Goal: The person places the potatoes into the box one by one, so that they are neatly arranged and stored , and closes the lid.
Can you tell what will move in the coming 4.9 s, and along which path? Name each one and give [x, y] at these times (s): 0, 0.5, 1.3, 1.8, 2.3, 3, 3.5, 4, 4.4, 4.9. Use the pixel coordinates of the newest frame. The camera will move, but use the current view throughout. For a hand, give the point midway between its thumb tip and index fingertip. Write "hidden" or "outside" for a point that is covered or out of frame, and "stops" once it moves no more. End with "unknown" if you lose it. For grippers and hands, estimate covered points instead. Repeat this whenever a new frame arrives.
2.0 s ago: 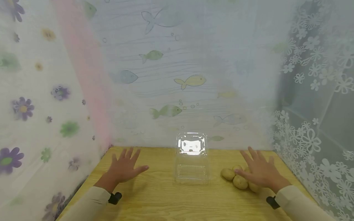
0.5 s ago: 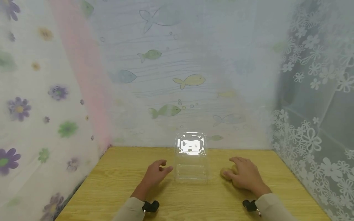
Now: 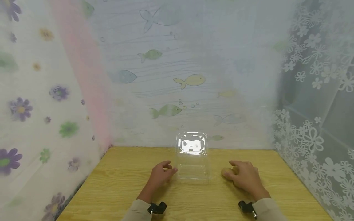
clear plastic clamshell box: [192, 161] [192, 163] [193, 167] stops
oval tan potato: [227, 173] [227, 173] [229, 174] [228, 174] [228, 174] [225, 170] [221, 166] [216, 163] [209, 163] [201, 165]
left hand: [172, 164] [173, 169] [173, 173] stops
right hand: [224, 166] [225, 170] [226, 173] [226, 173] [225, 173] [223, 169] [219, 166] [213, 163] [206, 163] [198, 165]

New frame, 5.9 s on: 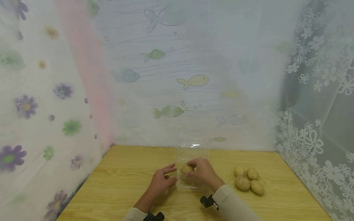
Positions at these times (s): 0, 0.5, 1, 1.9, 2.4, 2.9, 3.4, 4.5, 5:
right hand: [185, 170] [183, 171] [183, 172] [184, 172] [184, 172] [184, 172] [184, 171] [205, 166] [227, 159]

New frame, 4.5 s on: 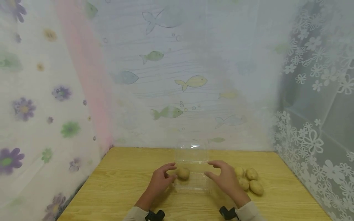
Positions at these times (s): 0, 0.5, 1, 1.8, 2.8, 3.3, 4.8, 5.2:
right hand: [205, 167] [226, 159] [240, 159] [238, 165] [238, 169] [237, 169] stops

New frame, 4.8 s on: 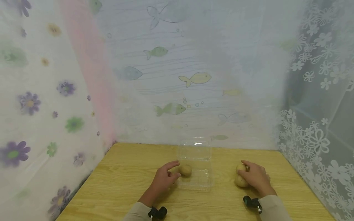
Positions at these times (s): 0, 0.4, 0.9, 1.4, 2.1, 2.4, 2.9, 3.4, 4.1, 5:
small pale yellow potato: [241, 169] [241, 169] [242, 169] [243, 163] [238, 158] [236, 157] [234, 156] [229, 155] [219, 156] [209, 161]
right hand: [238, 165] [237, 165] [240, 165] [239, 159] [235, 154] [232, 153] [230, 151] [224, 153] [216, 154] [205, 160]

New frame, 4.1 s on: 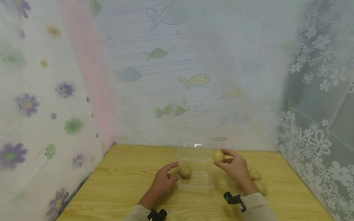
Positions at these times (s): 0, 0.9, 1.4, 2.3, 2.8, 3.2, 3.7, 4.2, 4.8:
small pale yellow potato: [219, 157] [208, 162] [204, 165] [200, 171] [199, 172] [199, 173] stops
right hand: [215, 155] [205, 162] [200, 165] [196, 170] [195, 171] [194, 173] [194, 175] stops

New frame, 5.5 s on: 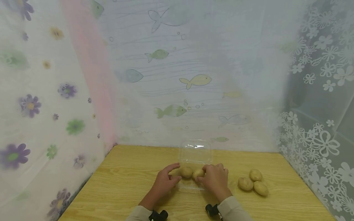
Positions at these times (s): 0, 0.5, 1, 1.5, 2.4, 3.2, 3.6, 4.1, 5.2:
right hand: [197, 175] [197, 175] [197, 176] [197, 172] [208, 168] [225, 172] [232, 176] [237, 180] [239, 184]

